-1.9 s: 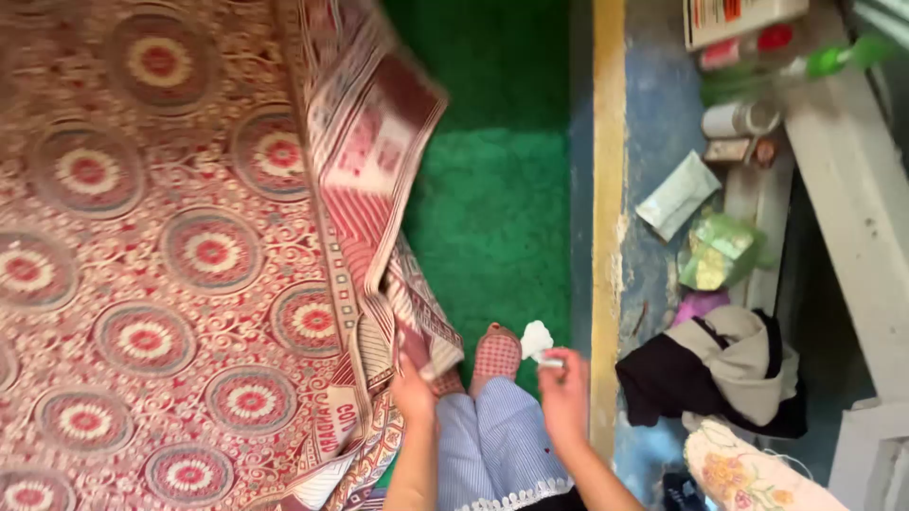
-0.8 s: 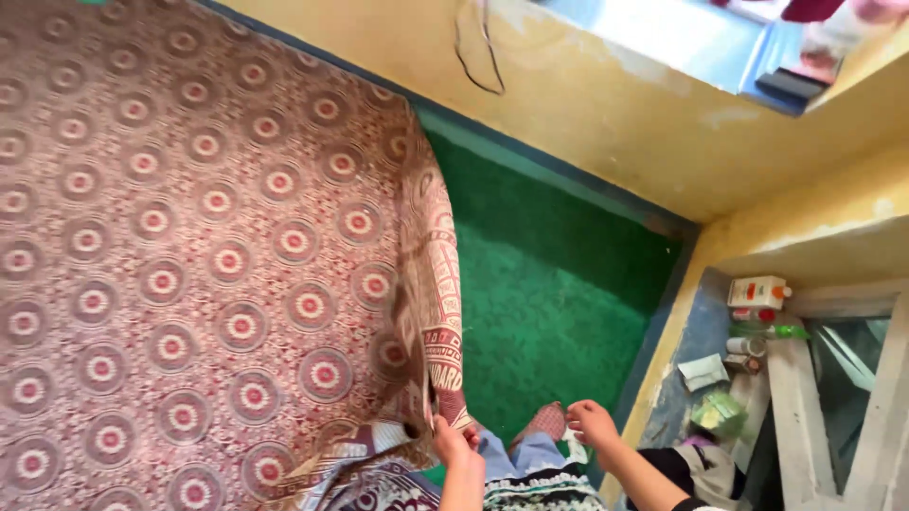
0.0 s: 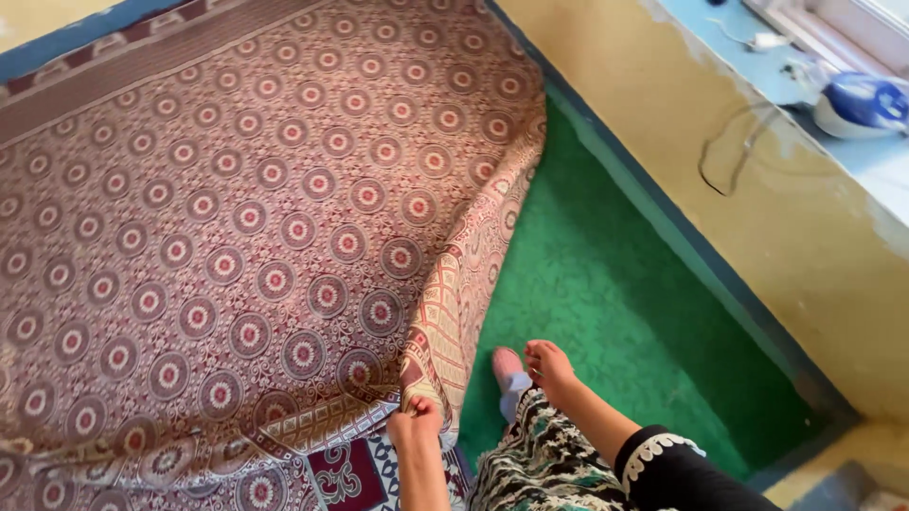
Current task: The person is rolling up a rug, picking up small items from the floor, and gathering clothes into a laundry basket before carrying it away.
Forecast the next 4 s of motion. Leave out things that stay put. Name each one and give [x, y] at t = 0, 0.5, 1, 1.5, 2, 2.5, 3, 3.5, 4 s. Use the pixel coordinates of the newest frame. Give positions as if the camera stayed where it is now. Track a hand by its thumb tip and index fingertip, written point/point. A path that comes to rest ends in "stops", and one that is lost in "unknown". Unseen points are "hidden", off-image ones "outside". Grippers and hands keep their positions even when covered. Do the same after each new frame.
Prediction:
maroon and beige medallion-patterned rug: [270, 234] [245, 173] [175, 130] [116, 171] [101, 191] [132, 189] [152, 108] [115, 30] [66, 35]
left hand: [398, 401]/[402, 394] [378, 274]/[393, 273] [305, 194]/[329, 210] [79, 330]/[113, 319] [110, 271]/[139, 277] [140, 259]/[173, 266] [290, 193]/[227, 177] [275, 21]/[229, 2] [113, 74]/[108, 79]
right hand: [531, 346]/[529, 349] [431, 278]/[408, 229] [387, 231]/[365, 178] [148, 339]/[111, 291] [238, 314]/[260, 278] [333, 258]/[337, 249] [312, 95]/[292, 86] outside [182, 64]/[181, 25]

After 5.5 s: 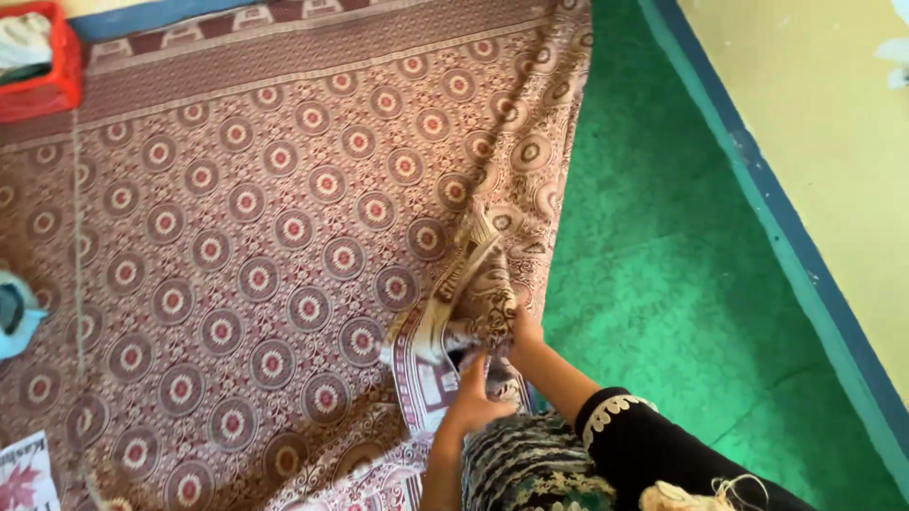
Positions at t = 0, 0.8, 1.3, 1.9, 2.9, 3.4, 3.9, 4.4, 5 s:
maroon and beige medallion-patterned rug: [334, 241] [390, 149] [364, 75] [317, 76] [310, 55] [309, 87] [302, 79] [294, 74] [291, 70]
left hand: [511, 407]/[479, 345] [575, 213]/[554, 222] [551, 97]/[538, 121] [262, 112]/[272, 125] [438, 170]/[437, 177] [457, 210]/[448, 218] [422, 223]/[429, 239] [445, 177]/[452, 204] [451, 168]/[447, 182]
right hand: [516, 298]/[500, 307] [574, 178]/[562, 170] [617, 116]/[605, 109] [417, 129]/[416, 120] [430, 127]/[430, 112] [487, 159]/[513, 155] [447, 187]/[442, 181] [451, 177]/[445, 178] [459, 189]/[449, 188]

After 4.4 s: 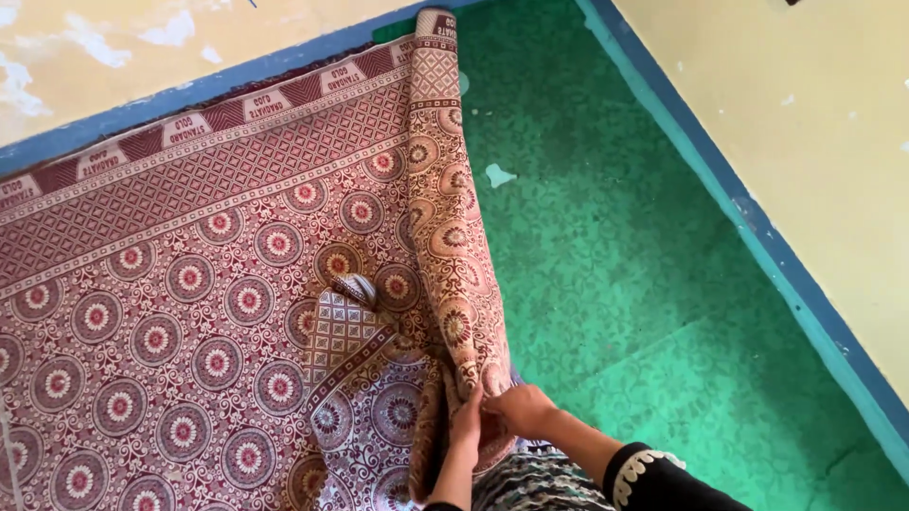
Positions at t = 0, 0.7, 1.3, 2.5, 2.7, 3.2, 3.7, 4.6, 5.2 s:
maroon and beige medallion-patterned rug: [270, 291] [266, 291] [251, 378] [306, 370] [299, 381] [256, 438] outside [182, 233] [182, 233]
left hand: [480, 388]/[487, 404] [484, 374]/[479, 385] [479, 434]/[480, 446] [533, 411]/[543, 427] [520, 409]/[538, 423] outside outside [360, 320]/[368, 308] [389, 206]/[392, 202]
right hand: [499, 420]/[488, 413] [517, 446]/[500, 437] [458, 361]/[470, 341] [569, 432]/[554, 432] [562, 433]/[541, 430] [499, 435]/[492, 429] [458, 474]/[458, 478] [511, 207]/[509, 206] [532, 154]/[529, 151]

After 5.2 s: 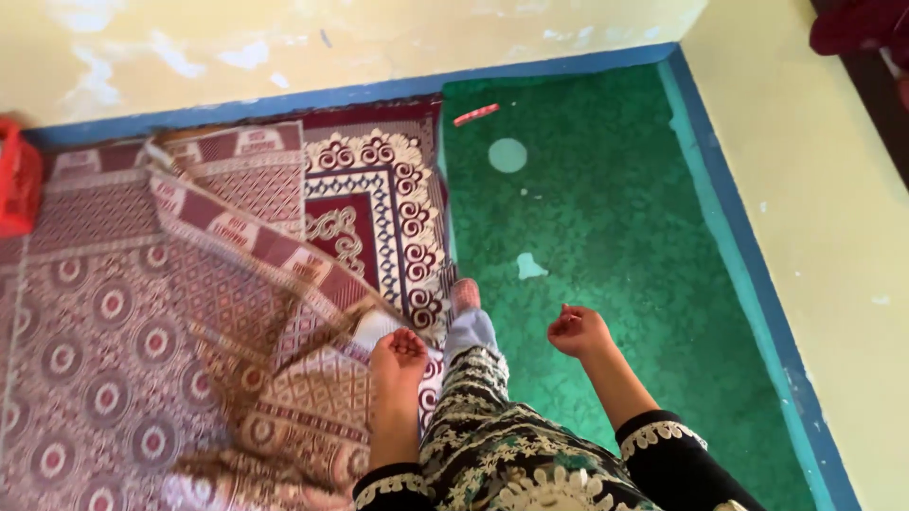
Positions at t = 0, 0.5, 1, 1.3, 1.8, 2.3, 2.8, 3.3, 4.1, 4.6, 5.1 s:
red and pink comb: [476, 114] [476, 114] [476, 114] [476, 114] [476, 114] [476, 114] [487, 126] [492, 59] outside [864, 37] outside
left hand: [394, 330]/[398, 329] [457, 112]/[468, 116] [467, 5]/[496, 1] outside [418, 40]/[429, 41] [447, 112]/[454, 112] [462, 126]/[469, 128] [477, 51]/[483, 56] outside outside/[826, 9] outside
right hand: [566, 307]/[564, 304] [543, 143]/[541, 140] [578, 40]/[576, 37] [570, 32]/[568, 31] [523, 66]/[523, 67] [495, 108]/[490, 103] [495, 127]/[493, 127] [490, 52]/[493, 63] outside [852, 60]/[834, 61] outside

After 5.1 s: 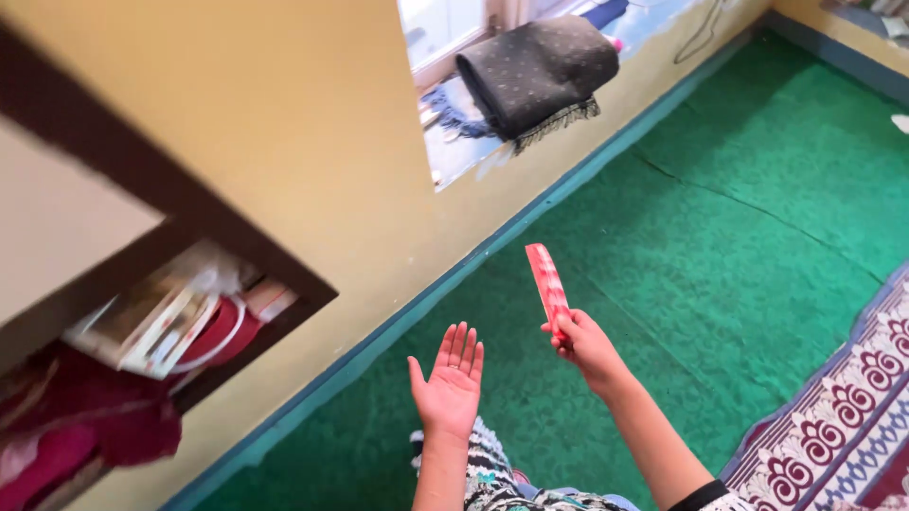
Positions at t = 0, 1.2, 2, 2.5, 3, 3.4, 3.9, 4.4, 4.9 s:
red and pink comb: [550, 294] [528, 52] [530, 43] [530, 43] [530, 43] [530, 43] hidden hidden hidden
small white plastic spoon: hidden [457, 99] [454, 98] [489, 132] [495, 196] [513, 268] [537, 396] [396, 498] outside
left hand: [406, 352]/[453, 325] [465, 142]/[474, 136] [497, 228]/[501, 222] [501, 225]/[505, 220] [504, 232]/[515, 230] [508, 297]/[526, 293] [507, 403]/[525, 394] [403, 493]/[423, 477] outside
right hand: [559, 316]/[550, 319] [559, 82]/[550, 90] [462, 121]/[448, 113] [498, 164]/[492, 166] [486, 204]/[486, 208] [509, 275]/[496, 270] [532, 393]/[525, 396] [378, 495]/[379, 501] outside

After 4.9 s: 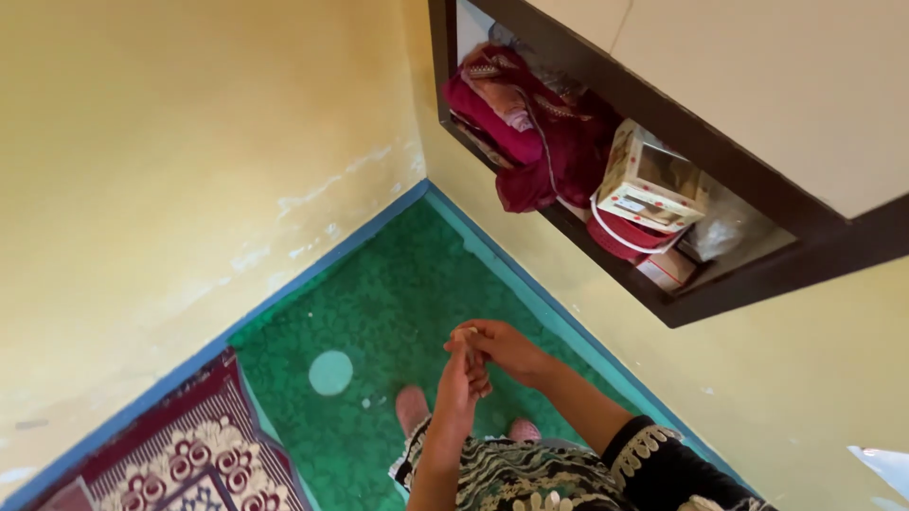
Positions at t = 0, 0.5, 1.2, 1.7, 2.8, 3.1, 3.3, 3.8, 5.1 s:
small white plastic spoon: [467, 335] [388, 224] [317, 215] [342, 180] hidden hidden hidden hidden hidden
dark maroon cloth: [557, 149] [557, 149] [553, 166] [541, 149] [443, 219] [428, 178] [428, 183] [474, 183] [514, 269]
red and peach cloth: hidden hidden hidden hidden [570, 134] [570, 134] [570, 164] [534, 152] [489, 269]
left hand: [453, 337]/[469, 367] [391, 237]/[398, 265] [308, 212]/[320, 220] [417, 170]/[424, 178] [437, 227]/[437, 232] [442, 196]/[446, 200] [438, 196]/[440, 203] [474, 179]/[486, 207] [648, 172]/[621, 186]
right hand: [465, 332]/[453, 338] [401, 233]/[391, 239] [580, 158]/[605, 157] [571, 176]/[571, 175] [501, 257]/[507, 258] [552, 193]/[572, 182] [583, 188]/[587, 187] [497, 222]/[509, 209] [489, 314]/[523, 330]

